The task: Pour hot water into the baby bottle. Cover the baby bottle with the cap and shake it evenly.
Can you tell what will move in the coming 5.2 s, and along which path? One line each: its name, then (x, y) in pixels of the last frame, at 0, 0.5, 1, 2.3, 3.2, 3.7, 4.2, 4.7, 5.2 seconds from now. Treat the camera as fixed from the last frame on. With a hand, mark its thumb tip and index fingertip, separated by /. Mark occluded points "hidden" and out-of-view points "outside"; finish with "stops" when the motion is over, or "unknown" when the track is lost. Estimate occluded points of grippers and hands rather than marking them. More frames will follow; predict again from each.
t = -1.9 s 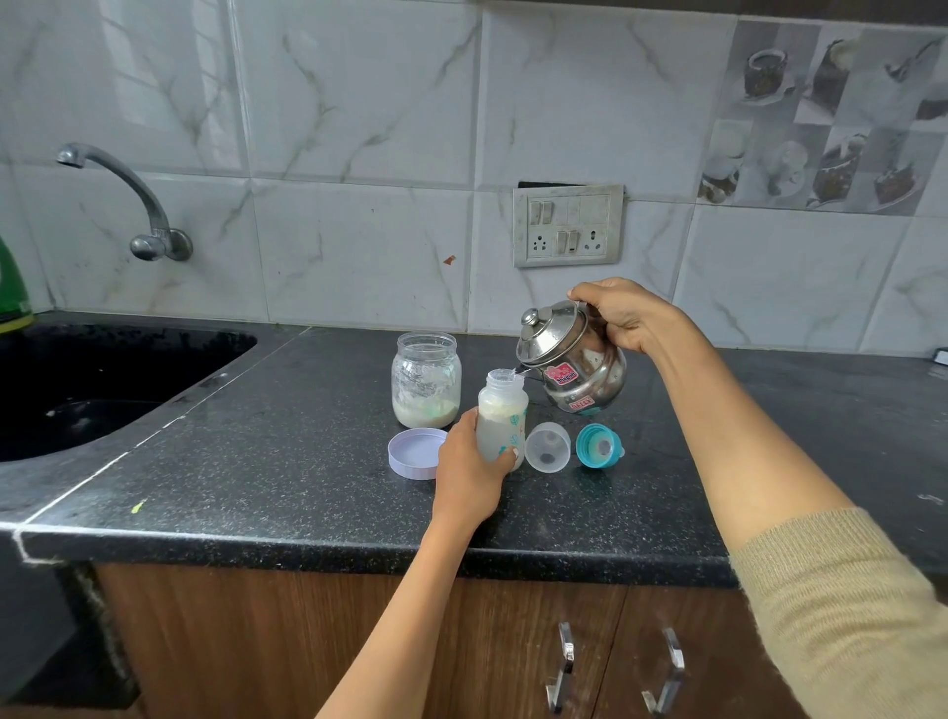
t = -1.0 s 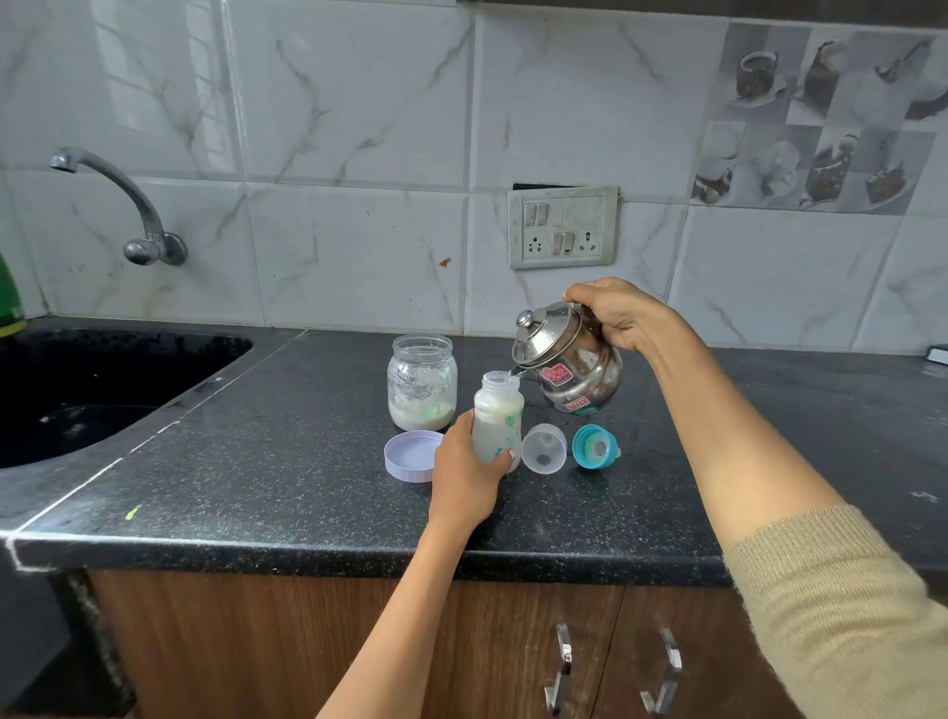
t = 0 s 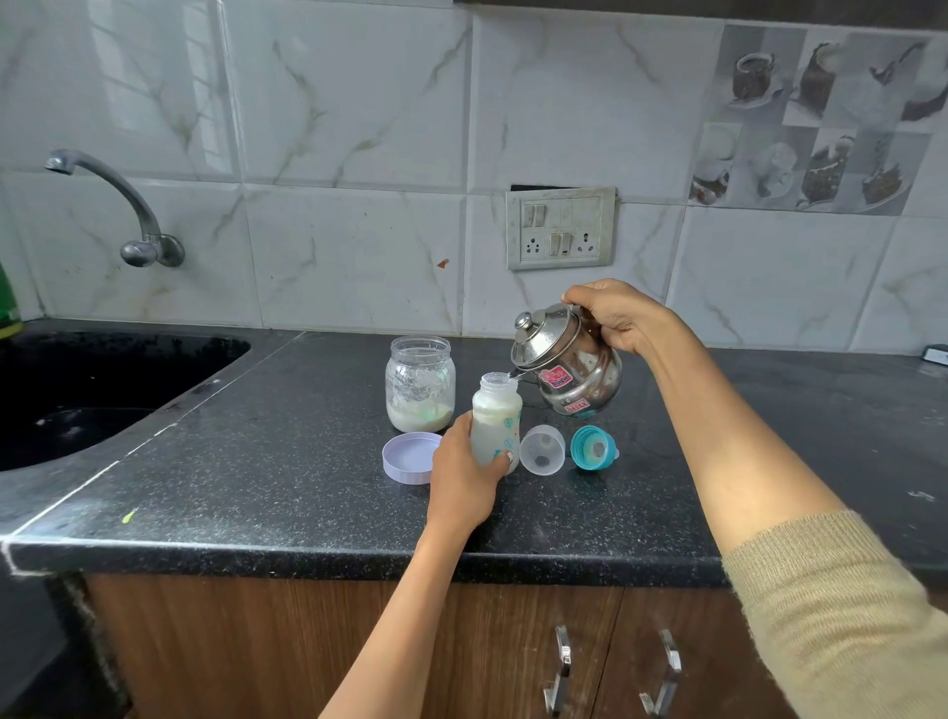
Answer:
small steel kettle with pink stickers: (567, 360) (570, 359) (569, 360) (549, 363) (545, 383) (549, 390) stops
teal bottle ring with nipple: (594, 448) (594, 448) (594, 448) (594, 448) (594, 448) (594, 448) (594, 448) (597, 453) (557, 368)
right hand: (560, 303)/(562, 308) (561, 301)/(562, 305) (563, 302)/(564, 306) (575, 328)/(563, 334) (569, 360)/(564, 357) (604, 326)/(607, 341) (511, 421)/(522, 422) (576, 490)/(544, 416) (553, 402)/(531, 354)

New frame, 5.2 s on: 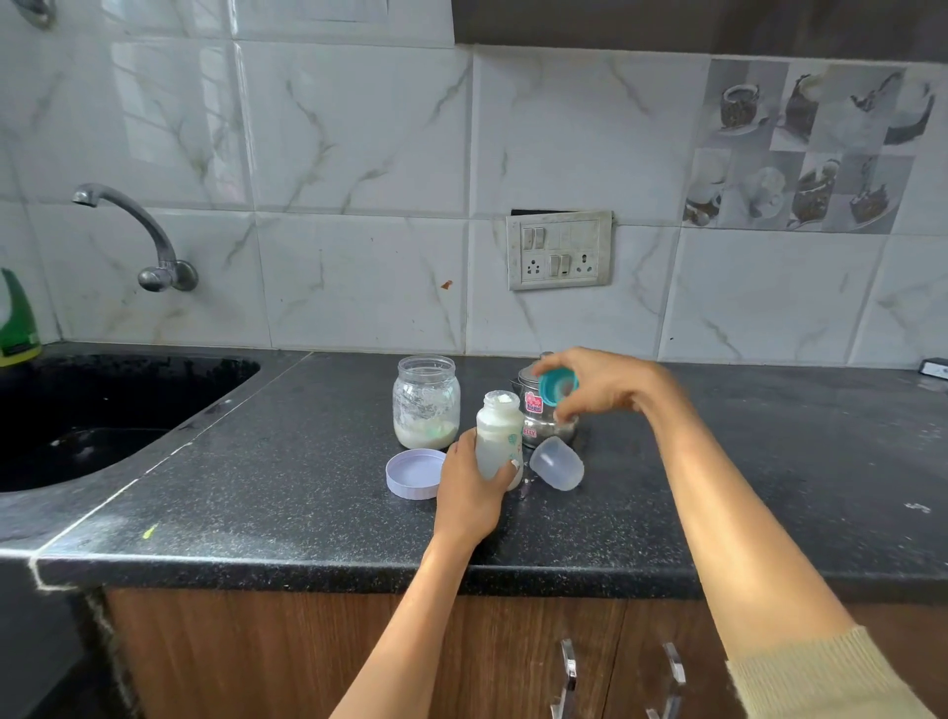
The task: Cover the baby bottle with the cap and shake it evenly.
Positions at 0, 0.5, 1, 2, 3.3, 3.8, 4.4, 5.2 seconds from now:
teal bottle ring with nipple: (557, 385) (499, 398) (497, 400) (501, 401) stops
clear plastic bottle cap: (557, 464) (557, 464) (557, 464) (557, 464) (557, 464) (546, 470) (552, 415) (499, 383)
right hand: (554, 418)/(533, 372) (524, 384)/(487, 378) (521, 428)/(483, 391) (523, 422)/(482, 408) (491, 416)/(517, 395) (547, 480)/(536, 428) (545, 442)/(535, 403) (536, 403)/(476, 375)

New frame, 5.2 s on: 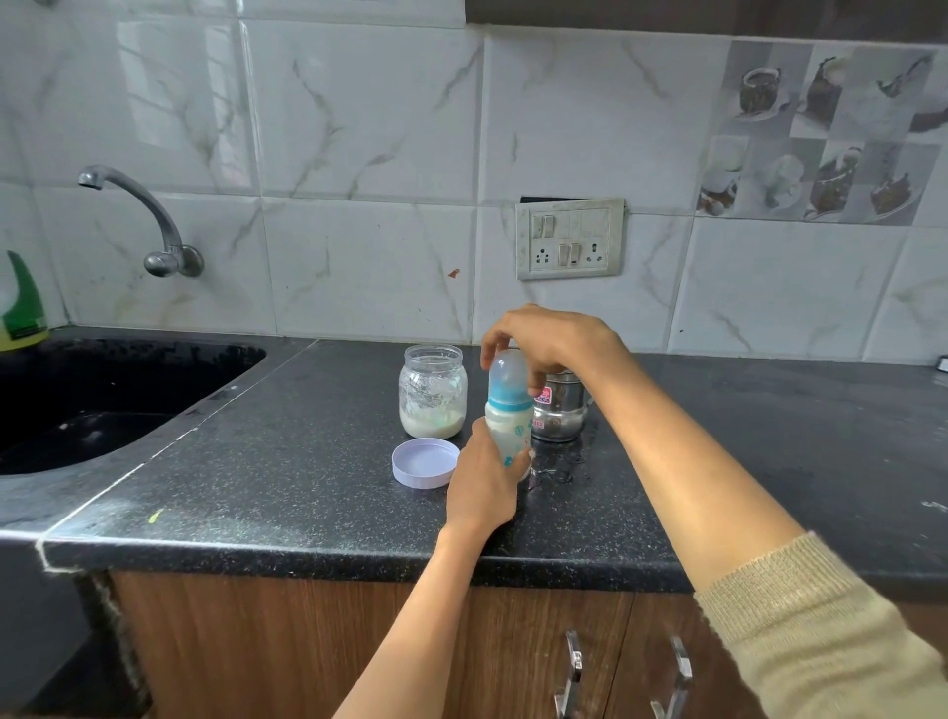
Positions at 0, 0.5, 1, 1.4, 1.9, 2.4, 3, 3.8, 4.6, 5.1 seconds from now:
baby bottle: (508, 436) (508, 437) (508, 436) (511, 415) (531, 398) (530, 429) (530, 409) (531, 388) (527, 396) (538, 432)
teal bottle ring with nipple: (510, 397) (505, 397) (510, 397) (517, 371) (546, 346) (527, 376) (535, 353) (555, 342) (547, 351) (528, 384)
clear plastic bottle cap: (510, 372) (508, 374) (511, 374) (519, 347) (554, 322) (526, 349) (539, 327) (568, 320) (558, 329) (526, 360)
left hand: (526, 445)/(499, 425) (528, 443)/(500, 426) (535, 480)/(497, 433) (517, 451)/(468, 404) (487, 450)/(468, 407) (492, 447)/(482, 413) (490, 448)/(492, 420) (476, 448)/(486, 421) (485, 415)/(501, 426) (479, 411)/(496, 419)
right hand: (545, 394)/(484, 364) (515, 415)/(491, 360) (483, 447)/(539, 357) (492, 424)/(537, 321) (509, 397)/(561, 309) (513, 411)/(546, 324) (510, 400)/(550, 299) (519, 388)/(556, 307) (512, 397)/(542, 314) (511, 416)/(524, 332)

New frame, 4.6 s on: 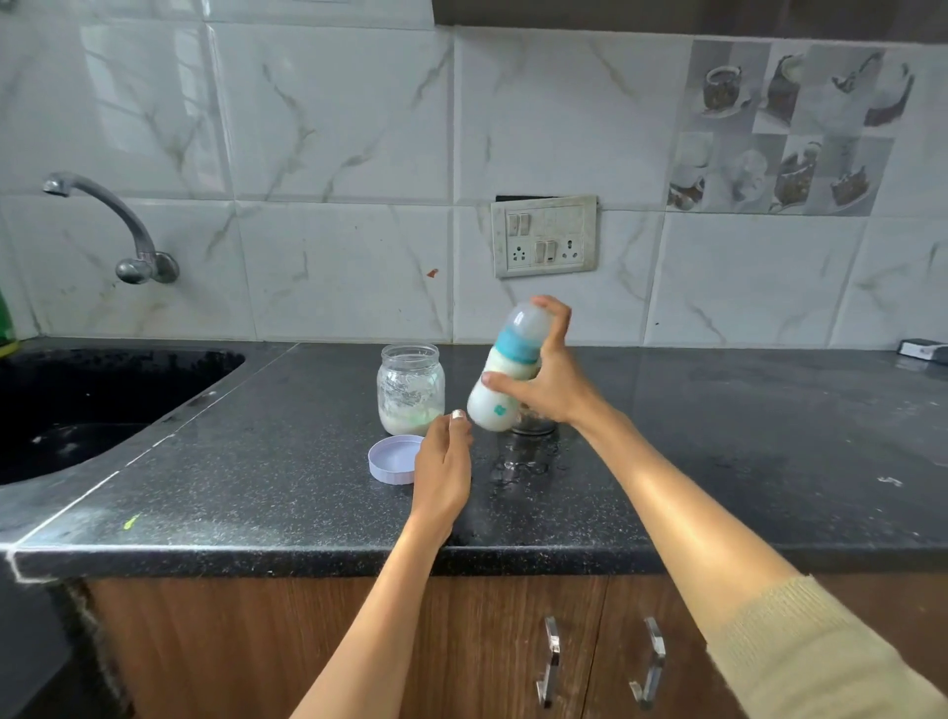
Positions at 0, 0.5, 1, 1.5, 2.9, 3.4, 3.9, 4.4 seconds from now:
baby bottle: (501, 390) (512, 423) (503, 373) (494, 399) (500, 391) (501, 412) (503, 402) (490, 431)
teal bottle ring with nipple: (518, 345) (502, 378) (526, 329) (498, 354) (516, 348) (497, 368) (516, 363) (497, 391)
clear plastic bottle cap: (529, 323) (499, 354) (539, 308) (500, 329) (524, 326) (496, 345) (522, 339) (500, 366)
left hand: (461, 410)/(477, 420) (454, 406)/(472, 414) (452, 406)/(469, 412) (454, 406)/(473, 417) (459, 408)/(476, 419) (460, 410)/(476, 422) (466, 413)/(477, 416) (517, 455)/(491, 428)
right hand: (486, 391)/(513, 310) (486, 409)/(496, 328) (491, 363)/(523, 290) (475, 380)/(493, 304) (481, 373)/(507, 307) (473, 386)/(485, 323) (486, 374)/(513, 318) (470, 407)/(487, 345)

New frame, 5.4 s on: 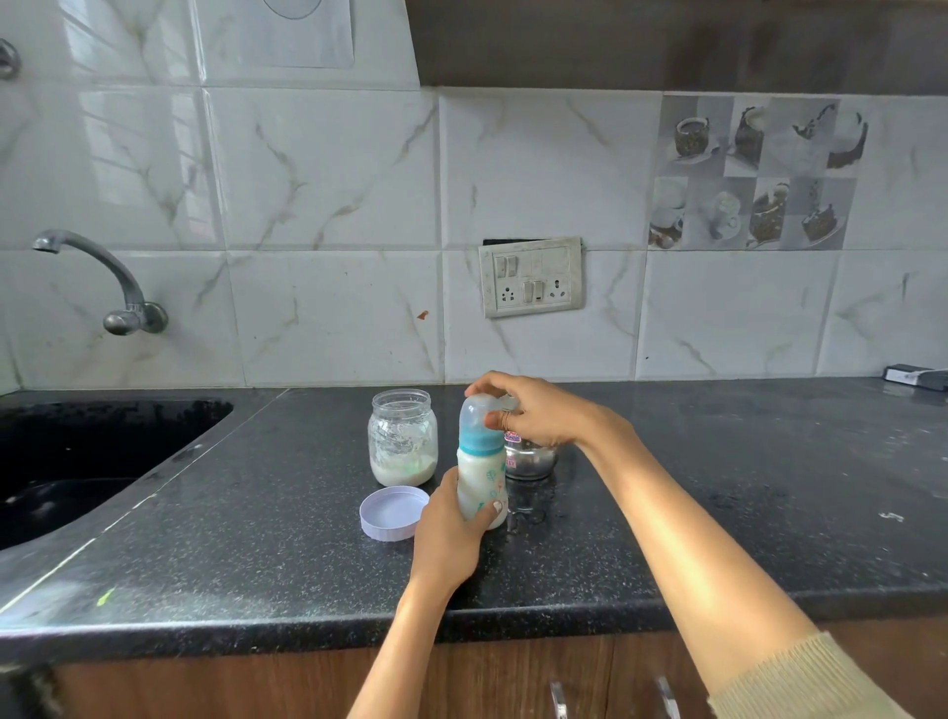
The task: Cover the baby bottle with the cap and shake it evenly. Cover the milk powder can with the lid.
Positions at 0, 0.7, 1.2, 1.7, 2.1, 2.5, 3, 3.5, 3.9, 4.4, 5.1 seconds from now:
lavender jar lid: (394, 511) (394, 511) (394, 511) (401, 506) (391, 489) (415, 411) (399, 360) (406, 395) (400, 399) stops
left hand: (495, 501)/(481, 474) (499, 498)/(482, 474) (488, 522)/(486, 483) (445, 507)/(342, 486) (427, 491)/(347, 481) (431, 395)/(363, 421) (367, 421)/(351, 403) (437, 435)/(364, 404) (432, 429)/(391, 412) stops
right hand: (482, 420)/(468, 395) (488, 488)/(493, 430) (478, 511)/(490, 459) (481, 522)/(498, 458) (546, 477)/(540, 456) (375, 503)/(420, 386) (372, 404)/(402, 328) (401, 430)/(384, 379) (390, 430)/(381, 387) (387, 391)/(410, 377) (384, 415)/(418, 393)

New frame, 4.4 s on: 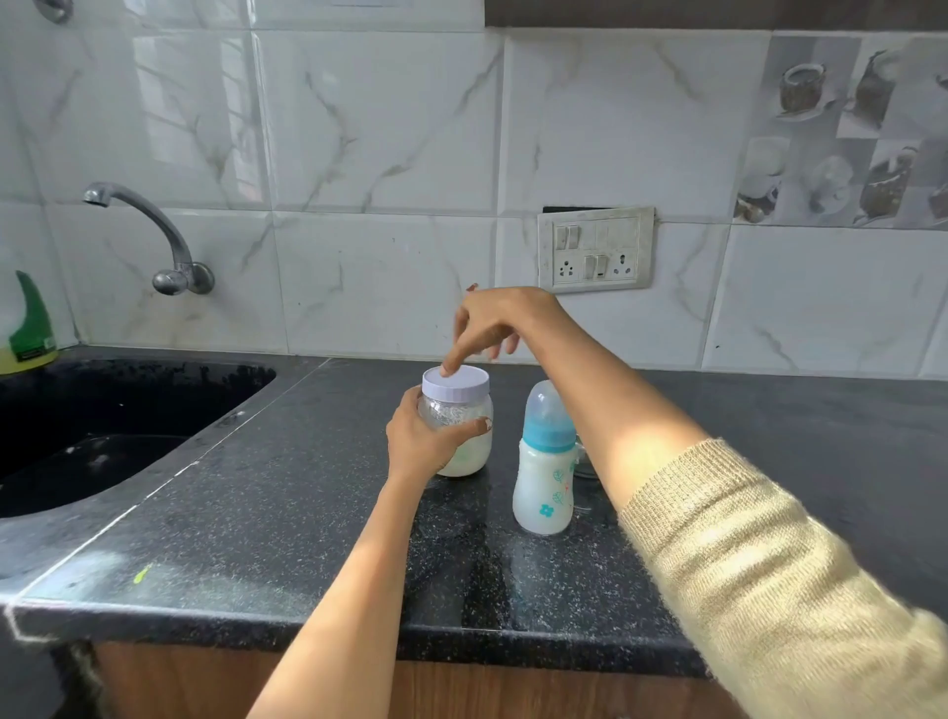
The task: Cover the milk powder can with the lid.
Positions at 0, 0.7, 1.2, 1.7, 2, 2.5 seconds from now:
baby bottle: (544, 488) (544, 488) (544, 488) (544, 488) (546, 484) (679, 433)
teal bottle ring with nipple: (548, 434) (548, 434) (548, 434) (548, 434) (546, 431) (688, 384)
clear plastic bottle cap: (548, 405) (548, 405) (548, 405) (548, 405) (549, 404) (695, 360)
left hand: (486, 417)/(431, 386) (485, 416)/(436, 391) (488, 420)/(430, 385) (519, 499)/(507, 458) (494, 520)/(512, 471) (506, 530)/(514, 479)
right hand: (441, 371)/(465, 355) (436, 397)/(474, 374) (415, 385)/(474, 374) (523, 502)/(553, 455) (521, 503)/(552, 463) (658, 445)/(688, 424)

